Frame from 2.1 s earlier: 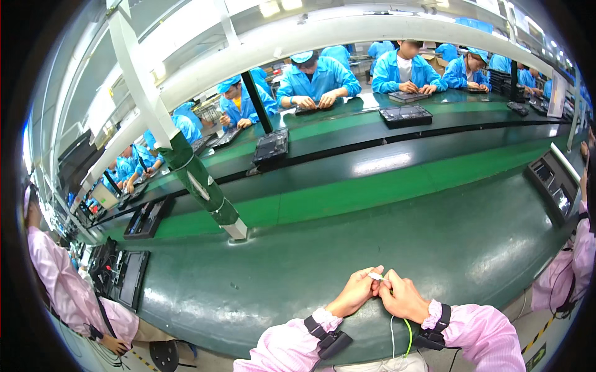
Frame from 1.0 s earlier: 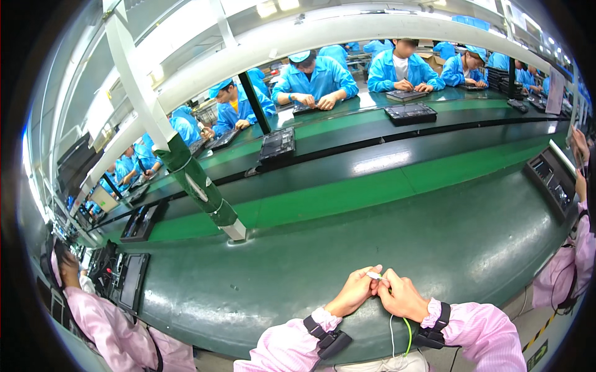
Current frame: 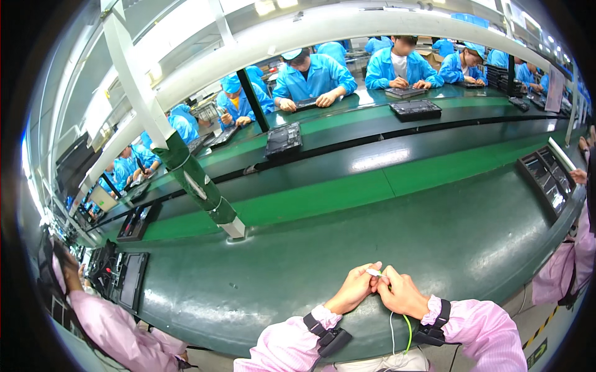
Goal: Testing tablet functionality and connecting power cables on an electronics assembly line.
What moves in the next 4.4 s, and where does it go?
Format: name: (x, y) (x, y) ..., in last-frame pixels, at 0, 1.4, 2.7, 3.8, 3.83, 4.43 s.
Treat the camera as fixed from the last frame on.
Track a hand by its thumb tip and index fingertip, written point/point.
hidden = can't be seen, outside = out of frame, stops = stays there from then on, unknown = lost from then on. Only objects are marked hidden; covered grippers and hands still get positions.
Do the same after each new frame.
dark foam two-slot tray: (548, 180) (548, 180) (381, 281) (370, 291) stops
black tablet with white corner label: hidden (439, 199) (333, 294) (330, 288) (330, 288) (326, 283)
black tablet with protective film: hidden (496, 193) (418, 273) (419, 263) (419, 264) (417, 281)
green charging cable: (408, 327) (382, 282) (479, 277) (473, 264) (473, 264) (473, 280)
white earphone cable: (373, 272) (392, 334) (477, 278) (485, 261) (484, 260) (484, 276)
left hand: (377, 263)/(375, 276) (402, 228)/(386, 216) (288, 329)/(278, 312) (370, 350)/(371, 334) (370, 350)/(371, 334) (360, 348)/(355, 336)
right hand: (380, 283)/(383, 280) (379, 293)/(389, 296) (477, 287)/(478, 294) (473, 268)/(476, 281) (473, 266)/(475, 279) (471, 283)/(478, 294)

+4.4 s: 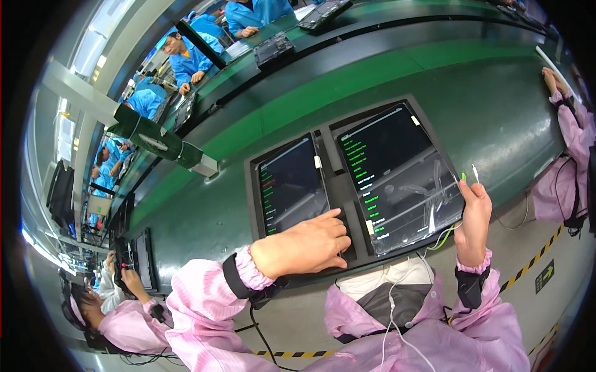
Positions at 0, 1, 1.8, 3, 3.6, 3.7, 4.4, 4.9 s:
black tablet with white corner label: (295, 195) (300, 218) (312, 224) stops
black tablet with protective film: (399, 179) (399, 194) (399, 194) (399, 194) (399, 194) (399, 194) (405, 196) (404, 196)
green charging cable: (463, 178) (464, 238) (323, 297) stops
white earphone cable: (476, 174) (478, 250) (320, 310) (319, 298) (356, 279) (377, 273) (426, 270) (422, 265)
left hand: (345, 263)/(337, 250) (323, 237)/(316, 216) (275, 183)/(266, 173) (279, 189)/(267, 169) (284, 230)/(269, 175) (283, 227)/(265, 176) (363, 148)/(344, 122) (375, 158)/(351, 128)
right hand: (462, 181)/(472, 195) (464, 249)/(468, 259) (329, 313)/(338, 316) (327, 303)/(335, 307) (356, 284)/(353, 292) (380, 280)/(366, 288) (422, 271)/(418, 281) (419, 268)/(413, 282)

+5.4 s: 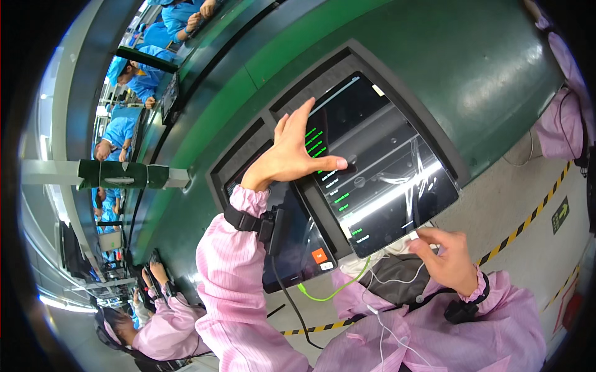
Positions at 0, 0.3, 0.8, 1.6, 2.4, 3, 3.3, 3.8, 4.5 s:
black tablet with protective film: (379, 164) (372, 162) (372, 162) (372, 162) (372, 162) (372, 162) (372, 162) (374, 160) (357, 142)
left hand: (344, 169)/(308, 103) (345, 172)/(310, 102) (302, 201)/(284, 162) (359, 275)/(358, 250) (332, 236)/(319, 192) (343, 249)/(324, 184) (341, 243)/(321, 182) (312, 120)/(292, 109) (279, 90)/(253, 104)
right hand: (416, 240)/(417, 240) (414, 298)/(406, 289) (376, 319)/(366, 311) (398, 295)/(390, 278) (422, 244)/(423, 238) (418, 242)/(421, 249) (416, 243)/(419, 250) (415, 239)/(411, 246) (411, 234)/(406, 240)

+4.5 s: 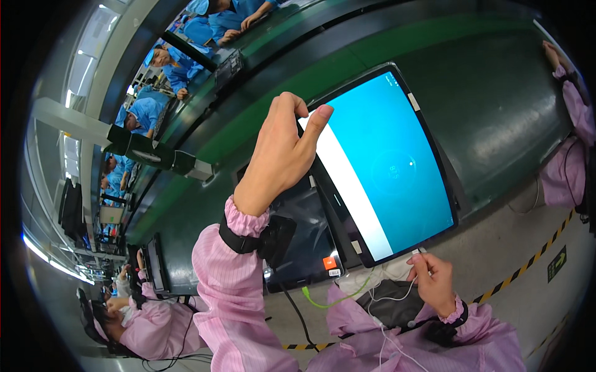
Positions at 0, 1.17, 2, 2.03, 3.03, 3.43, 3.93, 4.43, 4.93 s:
black tablet with protective film: (382, 167) (388, 186) (388, 186) (388, 186) (388, 186) (388, 186) (388, 186) (392, 186) (395, 185)
green charging cable: (306, 292) (306, 292) (306, 292) (306, 292) (293, 294) (299, 300) (418, 266) (420, 259) (421, 253)
white earphone cable: (415, 253) (417, 255) (420, 254) (419, 254) (322, 297) (311, 306) (435, 265) (431, 256) (432, 251)
left hand: (329, 111)/(301, 117) (349, 220)/(342, 191) (368, 271)/(364, 257) (371, 272)/(367, 255) (297, 291)/(252, 245) (306, 292)/(257, 251) (280, 262)/(238, 221) (335, 152)/(311, 128) (362, 145)/(333, 122)
right hand: (413, 258)/(408, 264) (415, 262)/(411, 271) (420, 260)/(415, 271) (420, 260)/(415, 271) (326, 310)/(340, 304) (324, 316)/(329, 312) (421, 272)/(435, 281) (421, 265)/(439, 272) (420, 258)/(435, 267)

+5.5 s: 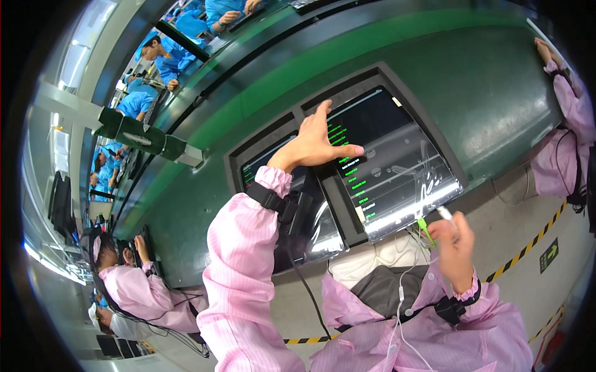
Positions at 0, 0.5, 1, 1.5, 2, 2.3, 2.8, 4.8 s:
black tablet with white corner label: (293, 206) (293, 206) (294, 206) (290, 206) (285, 206) (280, 204) stops
white earphone cable: (444, 213) (342, 282) (306, 271) stops
left hand: (359, 152)/(325, 103) (310, 133)/(285, 114) (253, 157)/(246, 147) (258, 160)/(248, 147) (272, 175)/(254, 148) (277, 205)/(258, 150) (250, 192)/(239, 159) (259, 225)/(241, 204)
right hand: (438, 224)/(439, 232) (346, 289)/(352, 291) (309, 282)/(317, 293) (308, 278)/(313, 289) (309, 275)/(318, 287) (338, 300)/(329, 289) (349, 312)/(331, 302) (314, 284)/(322, 286)

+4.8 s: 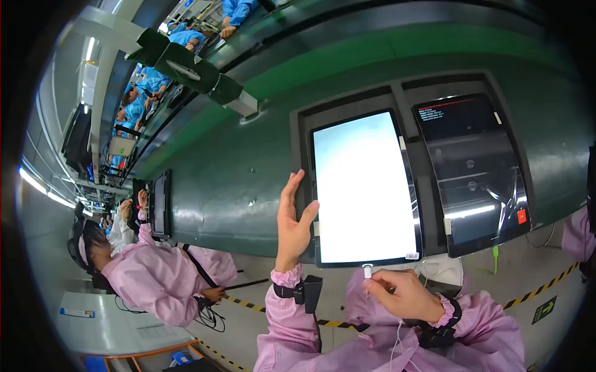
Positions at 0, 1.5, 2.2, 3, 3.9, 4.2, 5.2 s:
dark foam two-slot tray: (417, 167) (417, 167) (417, 167) (417, 167) (404, 174) (337, 175) (268, 178)
black tablet with white corner label: (364, 188) (364, 188) (364, 188) (364, 188) (343, 198) (283, 202) (234, 203)
black tablet with protective film: (472, 174) (472, 174) (472, 174) (472, 174) (467, 174) (405, 178) (316, 186)
green charging cable: (495, 251) (495, 251) (495, 251) (489, 248) (529, 195) (478, 202) (380, 217)
white earphone cable: (368, 272) (368, 272) (351, 306) (501, 254) (537, 195) (483, 204) (370, 225)
left hand: (316, 204)/(300, 175) (323, 213)/(301, 177) (344, 269)/(301, 211) (460, 254)/(474, 207) (292, 234)/(284, 226) (268, 236)/(252, 229) (198, 239)/(207, 239)
right hand: (367, 286)/(372, 288) (367, 285)/(369, 287) (350, 312)/(359, 317) (486, 261)/(490, 270) (529, 200)/(534, 217) (478, 208)/(486, 227) (381, 232)/(382, 226)

